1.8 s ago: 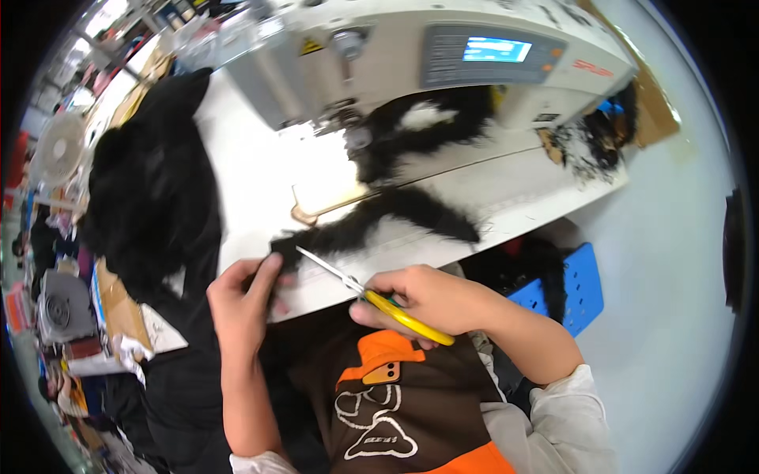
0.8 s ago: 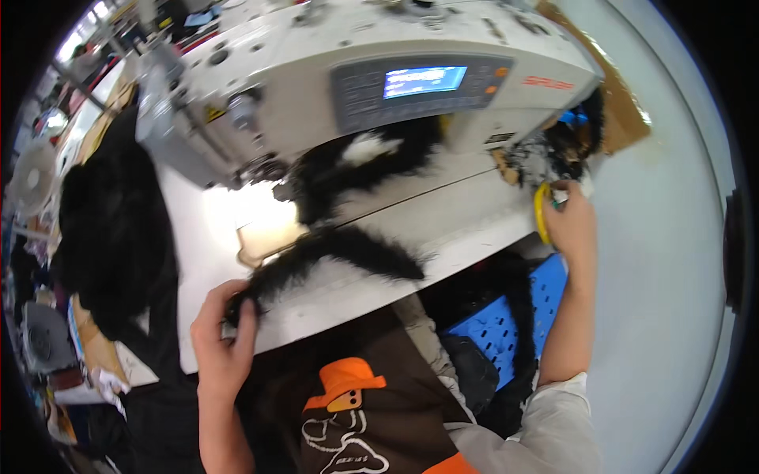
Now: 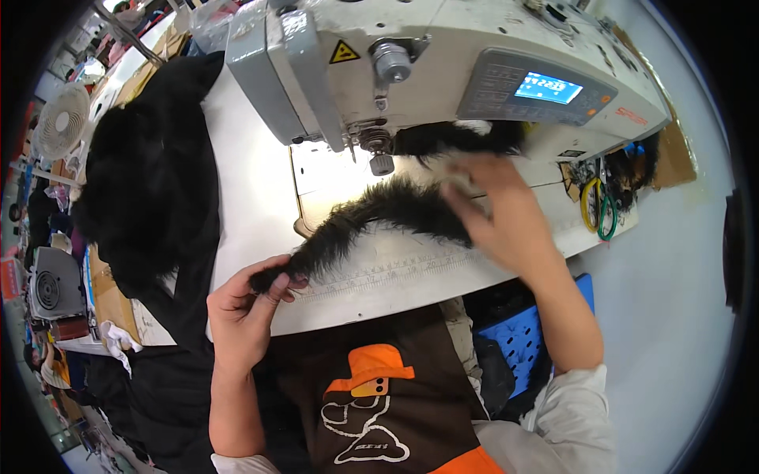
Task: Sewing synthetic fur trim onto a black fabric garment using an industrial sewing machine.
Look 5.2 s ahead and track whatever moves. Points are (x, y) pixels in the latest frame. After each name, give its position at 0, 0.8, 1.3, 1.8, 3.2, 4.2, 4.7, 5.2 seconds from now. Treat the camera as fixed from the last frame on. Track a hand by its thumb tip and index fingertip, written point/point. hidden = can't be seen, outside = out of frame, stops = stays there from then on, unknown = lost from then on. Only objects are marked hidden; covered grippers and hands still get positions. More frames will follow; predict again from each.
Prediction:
black fur strip: (377, 204) (360, 286) (366, 236) (369, 253) (369, 236) (370, 241) (362, 237) (359, 235)
left hand: (286, 278)/(288, 258) (314, 233)/(318, 214) (321, 209)/(337, 191) (325, 216)/(337, 199) (329, 190)/(321, 180) (333, 198)/(324, 188) (331, 197)/(332, 183) (333, 195)/(334, 183)
right hand: (455, 197)/(456, 167) (384, 216)/(381, 198) (413, 204)/(411, 190) (379, 199)/(384, 194) (401, 201)/(399, 190) (384, 198)/(392, 175) (414, 206)/(401, 182) (377, 178)/(364, 147)

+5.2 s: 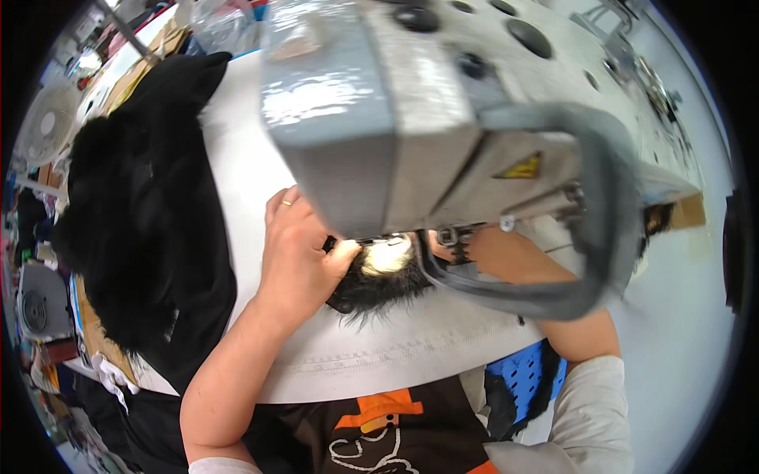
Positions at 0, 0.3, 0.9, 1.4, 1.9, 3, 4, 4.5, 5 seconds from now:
black fur strip: (379, 288) (381, 290) (484, 292) (559, 245) stops
black fur strip: hidden hidden hidden hidden (425, 313) (376, 350) (390, 328) stops
left hand: (353, 245)/(354, 231) (342, 236)/(329, 232) (394, 297)/(403, 273) (452, 238)/(450, 233) (253, 293)/(285, 285) (309, 318)/(324, 288) (345, 296)/(364, 267) (351, 289)/(367, 264) (346, 287)/(362, 262)
right hand: (402, 225)/(390, 189) (398, 224)/(399, 195) (521, 248)/(517, 229) (489, 197)/(488, 182) (512, 294)/(509, 280) (415, 296)/(416, 280) (414, 266)/(407, 250) (394, 266)/(384, 250) (391, 264)/(388, 249)

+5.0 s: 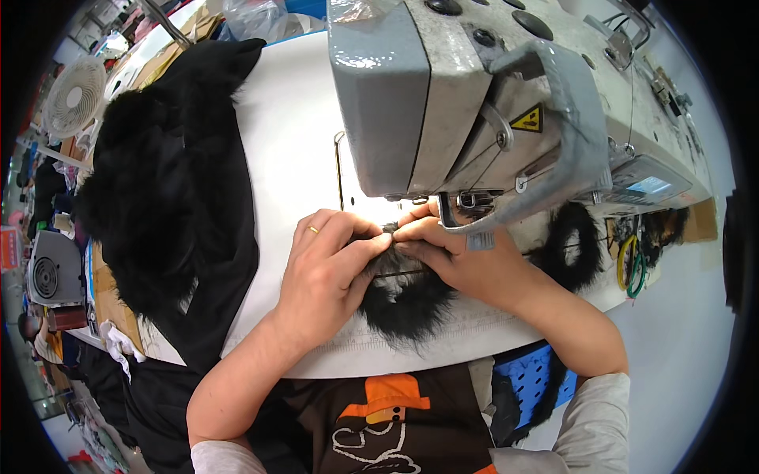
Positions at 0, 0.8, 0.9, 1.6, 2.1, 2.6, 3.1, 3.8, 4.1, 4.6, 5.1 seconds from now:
black fur strip: (404, 312) (403, 314) (403, 314) (406, 283) (408, 281) (412, 273) (413, 265) (409, 296) (430, 328) (576, 246) (576, 246)
left hand: (366, 266)/(383, 242) (375, 253)/(375, 241) (375, 253)/(375, 241) (381, 229)/(385, 209) (379, 222)/(381, 206) (377, 219)/(373, 207) (377, 203)/(374, 194) (386, 234)/(379, 223) (409, 277)/(416, 261) (423, 271)/(437, 250) (441, 261)/(471, 217)
right hand: (411, 248)/(409, 233) (408, 251)/(411, 235) (408, 250)/(412, 234) (432, 223)/(428, 201) (450, 236)/(440, 220) (434, 221)/(435, 200) (442, 209)/(432, 181) (426, 231)/(421, 216) (460, 269)/(461, 254) (453, 158)/(448, 152) (487, 265)/(488, 243)

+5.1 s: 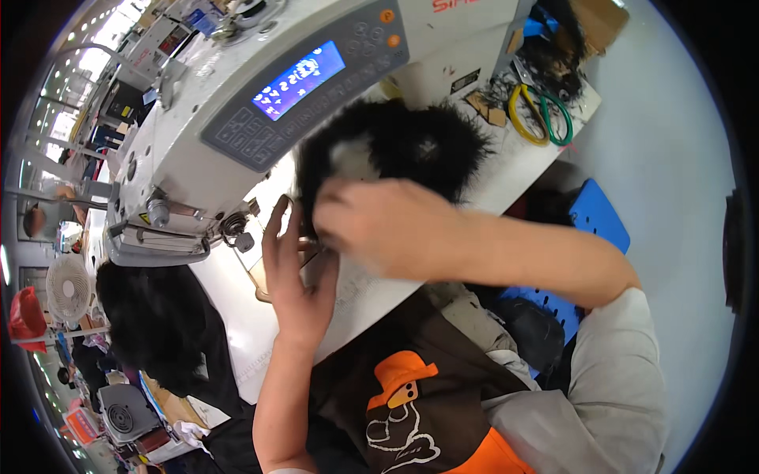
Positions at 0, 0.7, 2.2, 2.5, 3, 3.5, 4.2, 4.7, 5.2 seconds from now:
black fur strip: (318, 160) (284, 311) (320, 282) (321, 292) (321, 289) (325, 292) (329, 267) (332, 263) (339, 257)
left hand: (321, 250)/(301, 210) (219, 329)/(219, 311) (278, 281)/(273, 260) (280, 281)/(273, 258) (271, 263)/(268, 260) (281, 272)/(273, 268) (283, 259)/(274, 247) (276, 252)/(267, 241) (276, 248)/(265, 245)
right hand: (341, 233)/(331, 216) (346, 267)/(318, 254) (325, 236)/(303, 223) (298, 254)/(286, 246) (303, 251)/(290, 242) (302, 257)/(292, 245) (305, 235)/(294, 221) (324, 206)/(321, 207) (334, 217)/(320, 193)

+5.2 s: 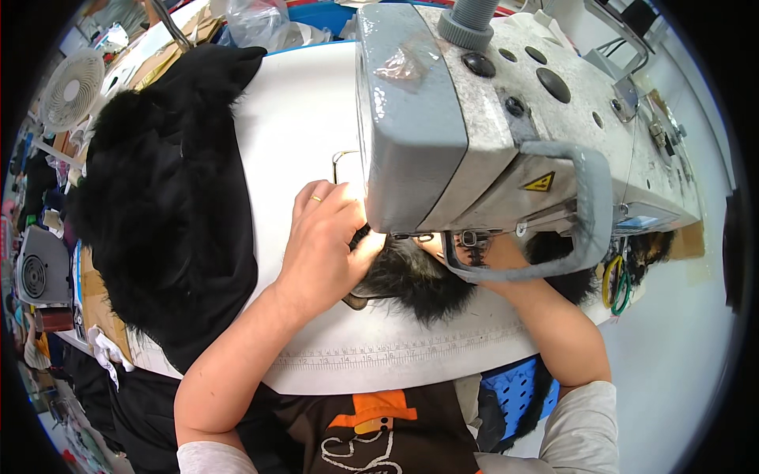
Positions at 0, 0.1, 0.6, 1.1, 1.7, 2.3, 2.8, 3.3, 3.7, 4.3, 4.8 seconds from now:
black fur strip: (423, 290) (422, 288) (423, 287) (422, 284) (412, 308) (405, 298) (418, 303) (424, 294) (425, 295) (424, 287) (412, 282)
left hand: (371, 239)/(366, 229) (371, 237)/(364, 227) (370, 231)/(369, 216) (374, 238)/(356, 232) (378, 263)/(376, 251) (375, 253)/(379, 243) (376, 252)/(375, 239) (377, 238)/(358, 235) (384, 242)/(361, 234) (375, 231)/(361, 227) (359, 239)/(355, 223)
right hand: (429, 245)/(432, 214) (429, 244)/(432, 210) (433, 240)/(433, 211) (434, 242)/(434, 233) (436, 260)/(432, 248) (403, 254)/(413, 236) (417, 252)/(417, 233) (434, 246)/(421, 229) (433, 249)/(433, 236) (432, 242)/(419, 228) (433, 233)/(429, 225)

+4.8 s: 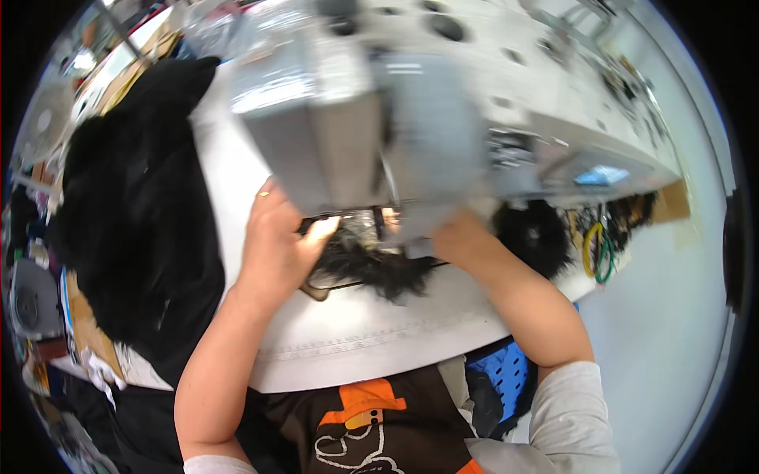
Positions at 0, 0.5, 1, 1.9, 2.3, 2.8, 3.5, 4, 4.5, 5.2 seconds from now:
black fur strip: (382, 270) (492, 220) (536, 237) stops
black fur strip: hidden hidden hidden (333, 303) (370, 313) (359, 310) (376, 295) (373, 303) (370, 290) (375, 281)
left hand: (322, 232)/(316, 216) (300, 204)/(288, 212) (295, 201)/(292, 211) (172, 301)/(194, 281) (236, 311)/(261, 305) (314, 269)/(320, 246) (326, 270)/(328, 259) (335, 259)/(330, 255) (330, 241)/(332, 222) (335, 229)/(329, 215)
right hand: (398, 218)/(393, 211) (527, 214)/(526, 199) (360, 117)/(356, 100) (395, 316)/(388, 287) (454, 278)/(441, 258) (390, 258)/(381, 233) (387, 239)/(383, 227) (370, 245)/(370, 231) (396, 231)/(390, 221) (401, 234)/(389, 216)

